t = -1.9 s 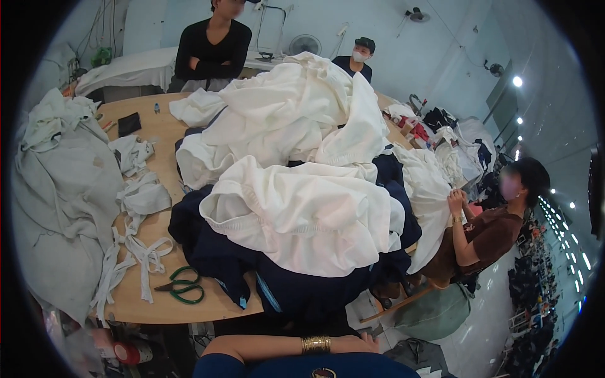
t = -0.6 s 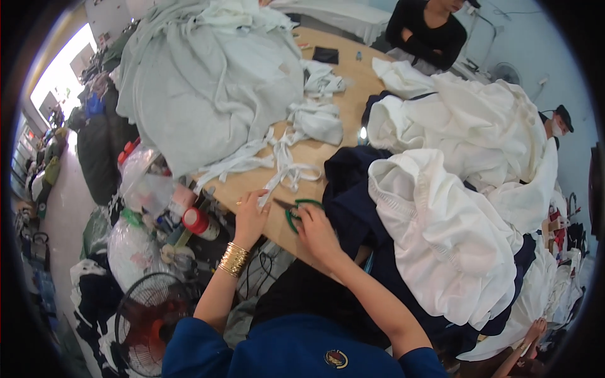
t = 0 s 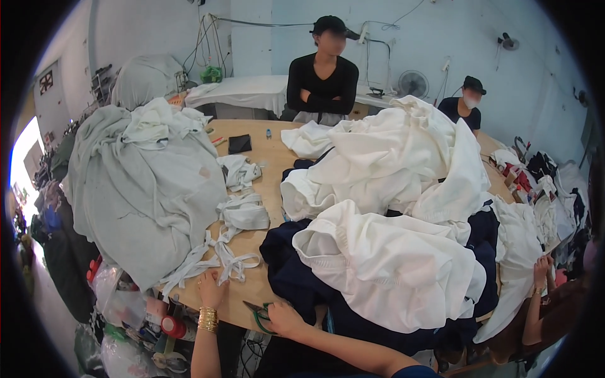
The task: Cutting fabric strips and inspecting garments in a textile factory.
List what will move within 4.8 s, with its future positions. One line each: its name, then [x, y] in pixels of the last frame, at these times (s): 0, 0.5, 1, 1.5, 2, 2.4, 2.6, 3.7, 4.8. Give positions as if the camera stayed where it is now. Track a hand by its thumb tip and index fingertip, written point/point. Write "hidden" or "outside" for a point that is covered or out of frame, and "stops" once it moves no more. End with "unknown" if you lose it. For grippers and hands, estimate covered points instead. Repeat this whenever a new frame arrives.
green-handled scissors: [262, 316] [330, 215] [303, 345] [307, 348] [299, 349] [299, 345] [307, 326] [273, 342] [278, 347]
bundle of long white fabric strips: [232, 241] [232, 241] [232, 241] [233, 251] [235, 258] [227, 264] [207, 255] [186, 317] [202, 304]
left hand: [226, 283]/[215, 273] [227, 282]/[218, 273] [228, 282]/[220, 278] [224, 277]/[221, 277] [226, 293]/[227, 296] [224, 303]/[231, 307] [189, 249]/[193, 258] [206, 359]/[222, 366] [239, 345]/[251, 339]
right hand: [271, 319]/[273, 313] [328, 240]/[321, 213] [307, 357]/[296, 346] [309, 360]/[301, 349] [296, 359]/[296, 348] [290, 357]/[294, 342] [292, 340]/[300, 327] [257, 352]/[264, 353] [257, 355]/[265, 342]

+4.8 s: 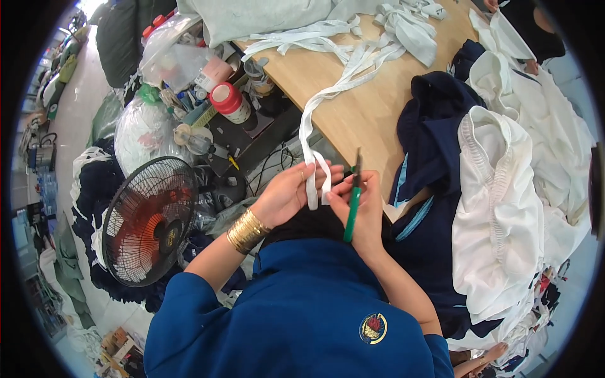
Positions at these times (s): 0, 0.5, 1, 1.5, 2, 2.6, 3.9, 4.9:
green-handled scissors: [354, 197] [363, 178] [398, 122] [393, 98] [411, 69] [394, 119] [359, 127] [413, 189]
bundle of long white fabric strips: [348, 83] [353, 76] [382, 85] [378, 78] [384, 59] [385, 52] [415, 41] [389, 55]
left hand: [312, 163]/[330, 164] [304, 173]/[314, 181] [293, 181]/[291, 194] [280, 135]/[287, 118] [380, 68]/[382, 86] [351, 76]/[348, 87] [347, 87]/[343, 99] [367, 55]/[356, 47]
right hand: [330, 192]/[351, 182] [335, 175]/[348, 168] [375, 113]/[388, 111] [369, 95]/[380, 91] [387, 65]/[400, 61] [377, 103]/[383, 107] [350, 110]/[348, 119] [407, 173]/[399, 190]

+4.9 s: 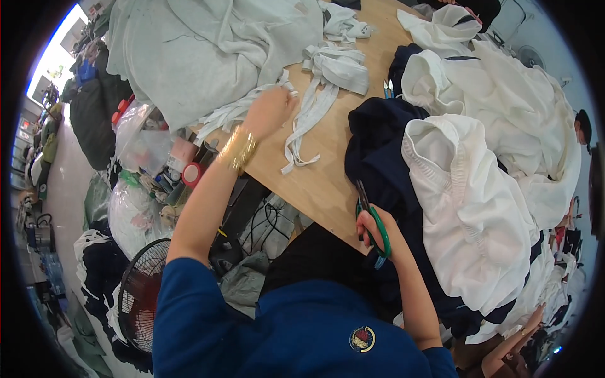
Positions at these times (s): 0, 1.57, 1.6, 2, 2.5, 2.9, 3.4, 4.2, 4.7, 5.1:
green-handled scissors: [372, 221] [326, 140] [326, 140] [328, 146] [342, 82] [312, 111] [343, 91] [340, 94] [338, 92] [337, 88]
bundle of long white fabric strips: [319, 99] [310, 125] [311, 123] [309, 121] [329, 113] [315, 97] [313, 105] [322, 109] [325, 100] [316, 97]
bunch of short white fabric strips: [248, 102] [236, 112] stops
left hand: [298, 108]/[287, 103] [294, 146]/[305, 146] [300, 140]/[313, 143] [303, 139]/[312, 143] [299, 164]/[304, 172] [297, 125]/[296, 136] [283, 123]/[293, 137] [271, 134]/[269, 132] [321, 120]/[322, 111] [311, 102]/[318, 112]
right hand: [360, 209]/[359, 226] [307, 146]/[321, 137] [306, 145]/[320, 136] [316, 142]/[330, 129] [328, 83]/[336, 80] [309, 135]/[303, 120] [333, 100]/[335, 89] [339, 103]/[340, 92] [335, 103]/[337, 91] [333, 99]/[336, 88]

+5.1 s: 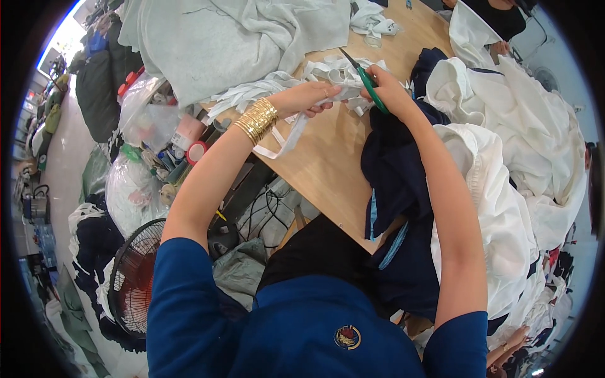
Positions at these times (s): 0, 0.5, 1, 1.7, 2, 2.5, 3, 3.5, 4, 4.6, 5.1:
green-handled scissors: [366, 81] [349, 110] [361, 115] [330, 182] [330, 177] [332, 176] [327, 179] [362, 173] [380, 193] [394, 131] [434, 124]
bundle of long white fabric strips: [342, 88] [355, 91] [349, 99] [352, 98] [351, 97] [353, 94] [353, 94] [347, 97] [349, 93] [366, 80] [388, 54]
left hand: [339, 91]/[344, 103] [318, 113]/[326, 139] [313, 138]/[313, 151] [301, 150]/[298, 162] [304, 149]/[304, 164] [300, 148]/[301, 163] [304, 152]/[303, 166] [291, 70]/[286, 69] [332, 119]/[321, 109] [344, 63]/[340, 74] outside/[365, 11]
right hand: [360, 92]/[364, 81] [349, 119]/[352, 105] [350, 122]/[365, 112] [322, 163]/[315, 191] [314, 170]/[318, 180] [314, 173]/[325, 189] [309, 177]/[320, 190] [349, 160]/[350, 179] [371, 181]/[368, 196] [371, 127]/[379, 127] [415, 111]/[421, 112]

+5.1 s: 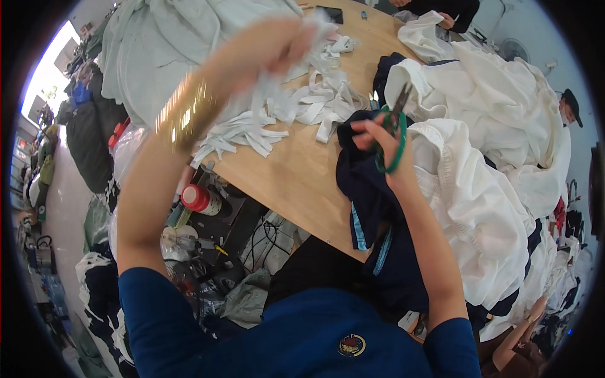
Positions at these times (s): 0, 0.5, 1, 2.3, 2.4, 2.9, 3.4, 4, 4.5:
green-handled scissors: [393, 129] [296, 164] [322, 130] [312, 147] [311, 150] [328, 158] [317, 205] [311, 200] [312, 202]
bundle of long white fabric strips: [317, 85] [289, 126] [303, 139] [306, 117] [308, 114] [303, 119] stops
left hand: [309, 25]/[302, 45] [283, 185]/[292, 193] [268, 187]/[282, 195] [310, 154]/[318, 154] [315, 157]/[318, 164] [290, 178]/[293, 191] [282, 191]/[290, 204] [277, 185]/[284, 200] [282, 188]/[283, 204]
right hand: [372, 122]/[380, 121] [290, 197]/[289, 172] [321, 154]/[321, 139] [316, 163]/[308, 148] [314, 162]/[310, 146] [316, 164]/[325, 158] [302, 195]/[308, 217] [300, 203]/[313, 211] [298, 208]/[307, 211]

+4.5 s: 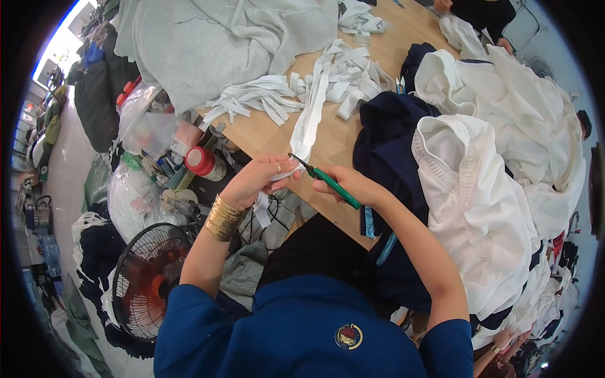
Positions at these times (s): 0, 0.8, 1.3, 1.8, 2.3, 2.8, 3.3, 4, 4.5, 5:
green-handled scissors: [325, 180] [379, 184] [400, 212] [352, 164] [360, 157] [360, 152] [346, 146] [325, 141] [333, 146] [331, 150]
bundle of long white fabric strips: [324, 90] [329, 90] [323, 89] [337, 97] [339, 106] [331, 93] [325, 87] [328, 89] stops
left hand: [295, 160]/[294, 178] [301, 68]/[301, 56] [308, 132]/[294, 126] [334, 162]/[340, 154] [336, 114]/[345, 123] [324, 90]/[328, 100] [294, 106]/[303, 120] [293, 119]/[298, 136] [304, 117]/[305, 135] [301, 123]/[303, 140]
right hand: [309, 183]/[318, 188] [372, 176]/[365, 189] [389, 215]/[386, 215] [328, 162]/[345, 162] [336, 158]/[351, 156] [343, 148]/[352, 151] [333, 129]/[331, 157] [308, 132]/[323, 155] [325, 132]/[307, 146] [312, 145]/[322, 162]

